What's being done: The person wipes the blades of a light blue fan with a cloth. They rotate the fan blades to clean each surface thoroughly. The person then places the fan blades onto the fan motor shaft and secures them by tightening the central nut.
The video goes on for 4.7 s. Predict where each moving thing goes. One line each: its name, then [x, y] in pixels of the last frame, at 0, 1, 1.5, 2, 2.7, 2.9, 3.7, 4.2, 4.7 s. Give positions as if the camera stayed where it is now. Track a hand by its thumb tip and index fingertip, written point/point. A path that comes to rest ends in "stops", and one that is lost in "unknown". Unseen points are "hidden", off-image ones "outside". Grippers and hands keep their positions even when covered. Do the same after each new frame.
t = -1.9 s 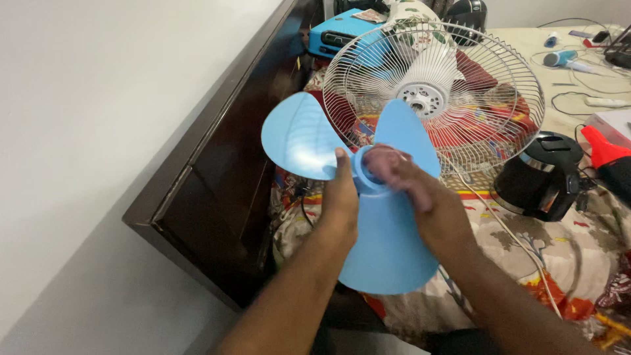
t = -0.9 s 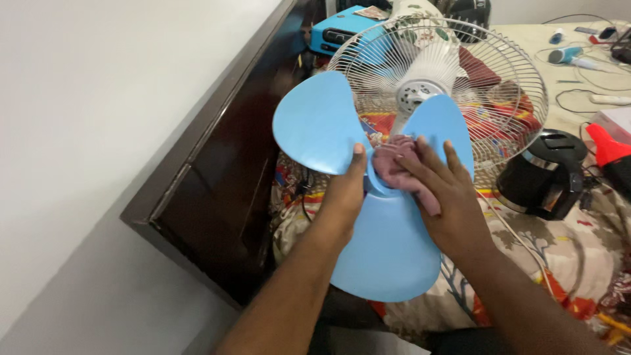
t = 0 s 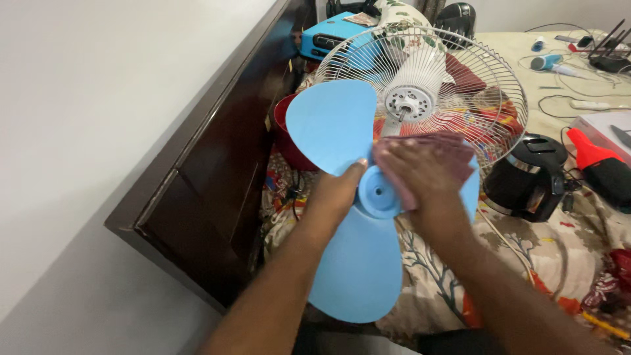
light blue three-blade fan propeller: [379, 191] [374, 215] [381, 209] [373, 201] [360, 187] [363, 191] [362, 185] [375, 181] [373, 180]
mauve cleaning cloth: [422, 166] [409, 194] [415, 186] [413, 167] [430, 163] [409, 177] [382, 191] [394, 180] [388, 184]
left hand: [361, 163]/[362, 160] [378, 186]/[364, 179] [365, 174]/[369, 169] [347, 169]/[343, 160] [330, 171]/[332, 167] [336, 173]/[338, 170] [325, 176]/[333, 175] [344, 170]/[345, 166] [338, 174]/[352, 173]
right hand: [397, 183]/[375, 153] [402, 198]/[395, 181] [390, 206]/[377, 175] [412, 200]/[396, 164] [433, 193]/[431, 158] [412, 218]/[401, 178] [384, 243]/[358, 195] [374, 223]/[371, 180] [370, 217]/[367, 180]

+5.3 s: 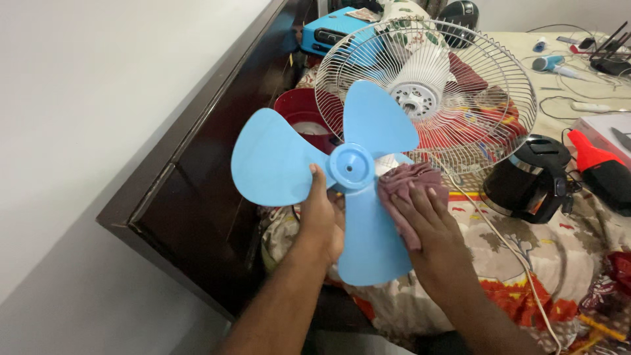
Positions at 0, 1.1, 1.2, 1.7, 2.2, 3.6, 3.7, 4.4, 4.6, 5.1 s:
light blue three-blade fan propeller: [351, 168] [366, 169] [369, 171] [358, 163] [348, 160] [337, 166] [335, 166] [323, 166] [341, 172] [334, 167]
mauve cleaning cloth: [412, 195] [413, 208] [395, 212] [386, 218] [385, 216] [387, 230] [408, 215] [395, 225] [389, 228] [405, 221]
left hand: [313, 166]/[340, 165] [336, 169]/[364, 168] [344, 166]/[375, 179] [314, 162]/[351, 174] [306, 160]/[352, 165] [293, 169]/[328, 168] [291, 164]/[328, 162] [279, 168]/[315, 157] [307, 170]/[351, 175] [297, 166]/[329, 164]
right hand: [405, 234]/[386, 193] [387, 241]/[378, 208] [380, 255]/[364, 212] [368, 259]/[353, 220] [365, 255]/[352, 218] [362, 273]/[360, 223] [384, 249]/[382, 205] [377, 265]/[367, 221] [373, 256]/[361, 215] [389, 251]/[386, 210]

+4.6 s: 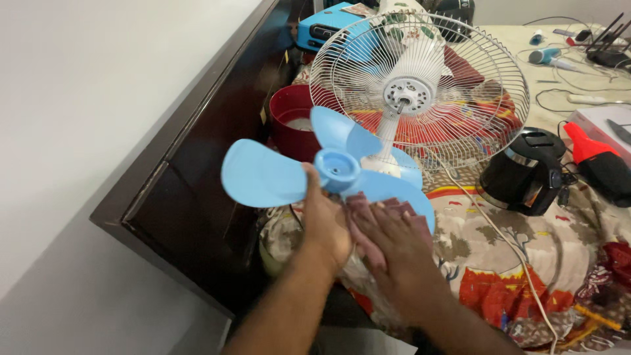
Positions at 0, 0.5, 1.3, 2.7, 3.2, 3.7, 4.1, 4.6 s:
light blue three-blade fan propeller: [336, 170] [330, 165] [324, 170] [355, 169] [349, 157] [347, 164] stops
mauve cleaning cloth: [385, 225] [400, 218] [412, 250] [403, 184] [378, 204] [396, 207] [399, 196] [397, 210]
left hand: [302, 169]/[347, 173] [292, 165]/[325, 162] [305, 175]/[324, 171] [353, 185]/[360, 170] [352, 172]/[348, 162] [345, 171]/[359, 168] [339, 170]/[354, 166] [339, 180]/[352, 180]
right hand: [368, 253]/[356, 212] [385, 247]/[381, 207] [404, 247]/[406, 208] [407, 213]/[396, 171] [367, 237]/[358, 196] [360, 243]/[358, 198] [373, 230]/[373, 186] [366, 245]/[366, 202]

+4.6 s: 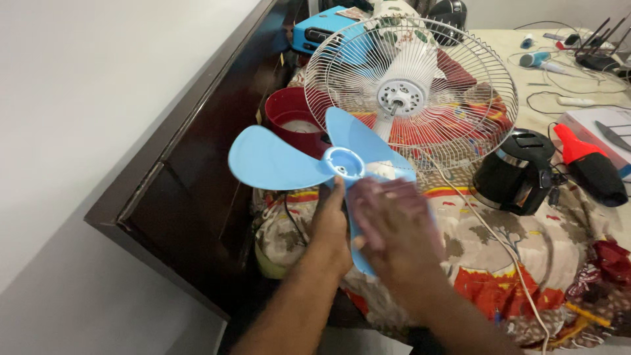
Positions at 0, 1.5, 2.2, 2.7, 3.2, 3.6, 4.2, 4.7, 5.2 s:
light blue three-blade fan propeller: [342, 167] [344, 189] [321, 169] [322, 181] [339, 179] [324, 180] [329, 181] [329, 185] [336, 172]
mauve cleaning cloth: [391, 211] [378, 226] [362, 229] [372, 221] [378, 233] [445, 214] [411, 222] [406, 238] [404, 226]
left hand: [335, 182]/[347, 181] [325, 186]/[362, 194] [295, 175]/[346, 179] [299, 181]/[355, 191] [318, 179]/[345, 190] [304, 187]/[339, 193] [302, 186]/[357, 189] [306, 185]/[364, 189] [314, 181]/[363, 187]
right hand: [361, 246]/[361, 203] [346, 264]/[341, 218] [350, 274]/[337, 228] [359, 252]/[349, 213] [347, 274]/[344, 228] [445, 198]/[440, 172] [374, 246]/[371, 205] [390, 229]/[391, 192] [361, 253]/[366, 209]

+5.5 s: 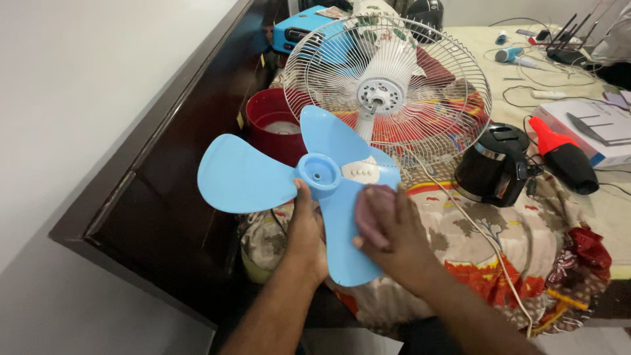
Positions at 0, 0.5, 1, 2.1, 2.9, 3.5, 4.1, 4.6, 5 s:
light blue three-blade fan propeller: [317, 175] [319, 173] [319, 174] [316, 178] [329, 188] [313, 192] [330, 176] [353, 153] [306, 176]
mauve cleaning cloth: [378, 214] [378, 213] [383, 212] [385, 225] [376, 232] [356, 256] [430, 251] [427, 264] [421, 259]
left hand: [294, 182]/[343, 187] [296, 177]/[346, 184] [300, 174]/[334, 172] [298, 174]/[324, 177] [308, 181]/[339, 189] [302, 176]/[319, 183] [297, 185]/[301, 197] [325, 194]/[330, 186] [306, 178]/[331, 170]
right hand: [354, 244]/[367, 189] [361, 239]/[359, 203] [367, 238]/[364, 202] [362, 253]/[355, 220] [348, 261]/[335, 224] [329, 291]/[316, 234] [412, 216]/[414, 196] [425, 221]/[416, 214] [428, 211]/[415, 207]

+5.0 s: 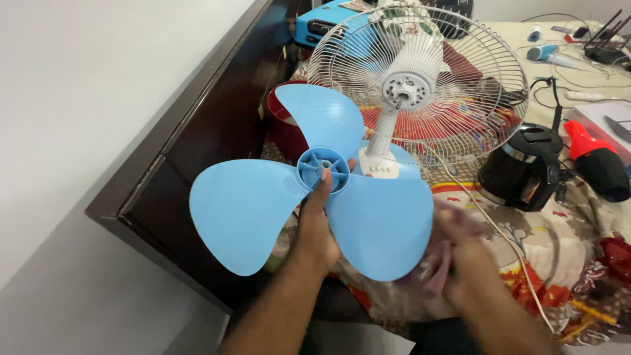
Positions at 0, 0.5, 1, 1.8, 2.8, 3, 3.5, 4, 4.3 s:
light blue three-blade fan propeller: [323, 171] [348, 170] [349, 171] [355, 173] [362, 171] [356, 168] [358, 166] [350, 166] [350, 164]
mauve cleaning cloth: [438, 258] [387, 225] [381, 220] [375, 229] [373, 225] [391, 216] [381, 222] [366, 241] [382, 228]
left hand: [324, 172]/[348, 165] [337, 165]/[366, 171] [341, 167]/[375, 181] [354, 169]/[368, 173] [343, 169]/[379, 177] [344, 170]/[370, 168] [342, 174]/[376, 182] [331, 172]/[369, 181] [346, 175]/[364, 171]
right hand: [447, 209]/[433, 205] [371, 253]/[363, 206] [366, 246]/[360, 209] [359, 253]/[352, 209] [361, 255]/[353, 212] [379, 233]/[374, 197] [356, 257]/[357, 207] [366, 278]/[346, 226] [367, 254]/[362, 209]

